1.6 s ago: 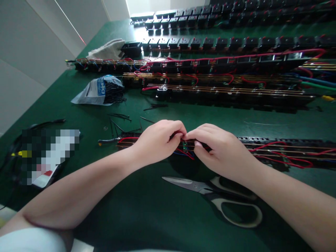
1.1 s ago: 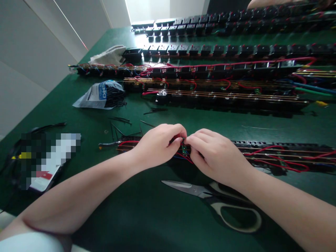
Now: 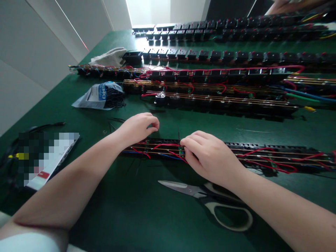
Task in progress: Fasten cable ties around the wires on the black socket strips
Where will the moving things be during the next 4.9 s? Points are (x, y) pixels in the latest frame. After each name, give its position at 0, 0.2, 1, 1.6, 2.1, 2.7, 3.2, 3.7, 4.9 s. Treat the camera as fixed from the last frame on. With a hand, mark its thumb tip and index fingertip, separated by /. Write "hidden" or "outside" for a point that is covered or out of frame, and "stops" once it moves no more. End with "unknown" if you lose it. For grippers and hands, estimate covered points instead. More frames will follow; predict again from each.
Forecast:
black cable tie: hidden hidden (158, 128) (185, 141) (188, 140) (193, 137) (194, 136) (194, 133) (192, 136)
left hand: (157, 127)/(156, 130) (155, 124)/(157, 126) (157, 124)/(160, 126) (185, 144)/(184, 144) (185, 144)/(185, 145) (183, 148)/(184, 150) (182, 148)/(183, 151) (182, 148)/(182, 151) (178, 141)/(182, 148)
right hand: (185, 147)/(182, 150) (186, 147)/(181, 151) (186, 147)/(182, 151) (188, 145)/(182, 148) (187, 143)/(184, 142) (195, 129)/(195, 130) (196, 128)/(202, 127) (191, 135)/(197, 128) (191, 133)/(198, 130)

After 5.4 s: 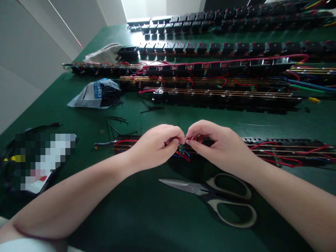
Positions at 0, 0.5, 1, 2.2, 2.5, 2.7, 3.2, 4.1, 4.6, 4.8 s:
left hand: (175, 139)/(182, 145) (179, 151)/(184, 160) (178, 155)/(173, 162) (180, 157)/(179, 160) (182, 158)/(180, 160) (183, 157)/(181, 159) (178, 153)/(180, 159) (182, 150)/(180, 143) stops

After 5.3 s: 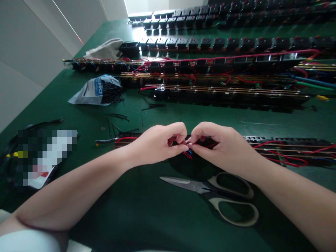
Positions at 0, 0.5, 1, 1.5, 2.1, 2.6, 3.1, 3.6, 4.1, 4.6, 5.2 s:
left hand: (184, 147)/(174, 142) (185, 148)/(177, 143) (184, 149)/(178, 144) (185, 150)/(181, 142) (185, 149)/(181, 143) (185, 149)/(181, 142) (185, 150)/(180, 142) (185, 150)/(181, 140) (186, 150)/(181, 140) (185, 150)/(181, 140) (185, 149)/(179, 143)
right hand: (194, 143)/(194, 144) (194, 143)/(203, 147) (194, 143)/(204, 149) (194, 143)/(204, 149) (193, 142)/(187, 145) (193, 143)/(188, 145) (193, 143)/(187, 143) (192, 143)/(187, 142) (191, 144)/(187, 144) stops

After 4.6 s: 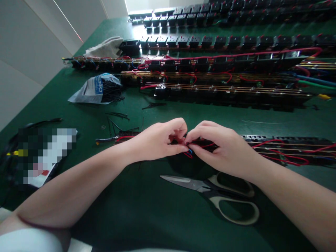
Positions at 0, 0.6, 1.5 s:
left hand: (185, 148)/(181, 138) (186, 148)/(180, 141) (185, 148)/(175, 143)

